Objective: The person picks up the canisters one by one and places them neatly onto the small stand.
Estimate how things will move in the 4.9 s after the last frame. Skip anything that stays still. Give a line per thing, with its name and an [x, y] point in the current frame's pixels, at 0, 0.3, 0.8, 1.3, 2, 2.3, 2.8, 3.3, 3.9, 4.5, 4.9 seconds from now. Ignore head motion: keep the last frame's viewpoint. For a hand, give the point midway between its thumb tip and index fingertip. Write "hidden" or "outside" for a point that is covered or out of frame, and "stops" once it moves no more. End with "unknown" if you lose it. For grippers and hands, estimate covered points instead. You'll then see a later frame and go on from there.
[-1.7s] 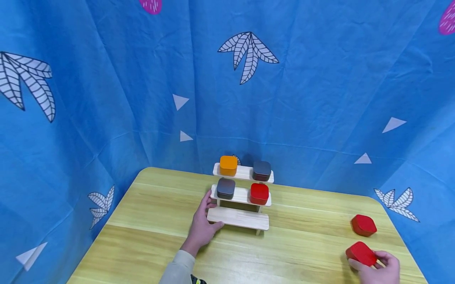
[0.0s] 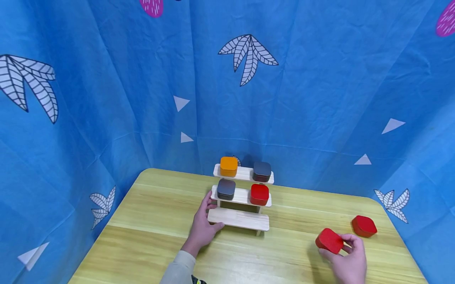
red square canister: [330, 241] [322, 239] [311, 236] [300, 234] [286, 229] [281, 225] [271, 223] [261, 222] [252, 220] [243, 218] [237, 217]
right hand: [331, 242] [325, 240] [313, 236] [302, 233] [289, 229] [283, 226] [273, 223] [264, 224] [255, 222] [246, 220] [241, 218]

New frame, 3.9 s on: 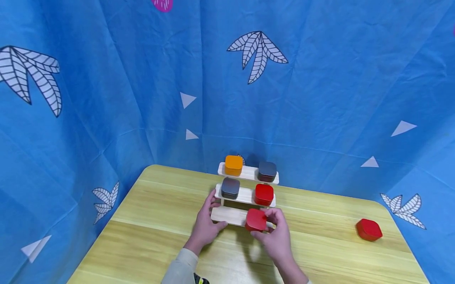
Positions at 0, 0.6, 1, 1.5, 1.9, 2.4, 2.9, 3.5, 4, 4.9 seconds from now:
red square canister: [256, 220] [247, 218] [241, 217] [234, 216] [230, 214] [226, 213] stops
right hand: [259, 222] [249, 220] [244, 218] [237, 218] [233, 217] [230, 215] [229, 213] [233, 217] [238, 219] [252, 225]

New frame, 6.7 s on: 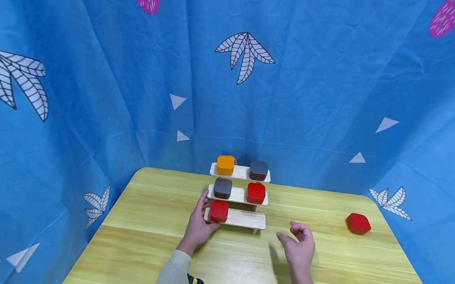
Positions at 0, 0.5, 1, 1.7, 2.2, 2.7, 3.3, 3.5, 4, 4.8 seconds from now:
right hand: [285, 229] [301, 233] [320, 239] [334, 244] [341, 242] [344, 239] [348, 236] [351, 234] [353, 230] [357, 224]

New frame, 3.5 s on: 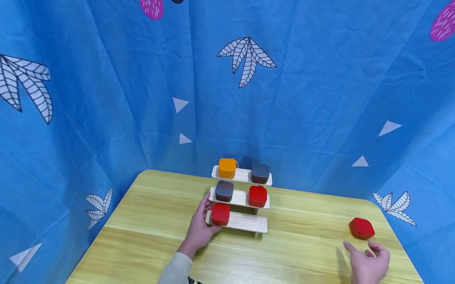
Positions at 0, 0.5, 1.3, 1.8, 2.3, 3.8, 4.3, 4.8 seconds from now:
red square canister: [362, 229] [362, 229] [362, 229] [362, 229] [362, 228] [357, 227] [353, 225] [348, 222]
right hand: [354, 238] [356, 235] [360, 229] [361, 225] [360, 223] [357, 223] [353, 223] [349, 221]

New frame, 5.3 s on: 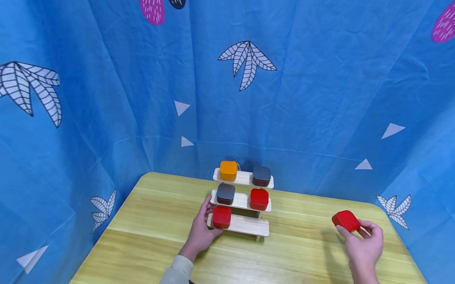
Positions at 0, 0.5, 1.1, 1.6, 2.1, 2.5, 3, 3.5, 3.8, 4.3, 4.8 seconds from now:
red square canister: [346, 222] [340, 220] [330, 222] [323, 222] [317, 222] [312, 221] [304, 220] [297, 220] [293, 220] [286, 221] [278, 222]
right hand: [348, 222] [342, 221] [332, 224] [325, 225] [320, 224] [315, 224] [308, 223] [302, 224] [297, 223] [291, 223] [283, 224]

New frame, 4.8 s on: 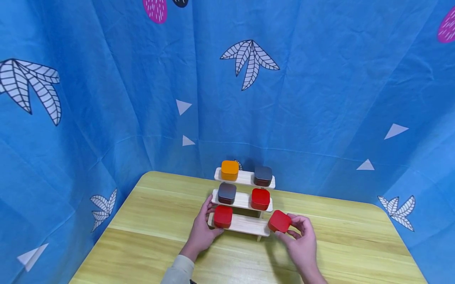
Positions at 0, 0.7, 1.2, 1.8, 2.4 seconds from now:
red square canister: [279, 222] [271, 224] [266, 224] [262, 223] [259, 222]
right hand: [285, 224] [276, 226] [272, 228] [269, 227] [266, 225]

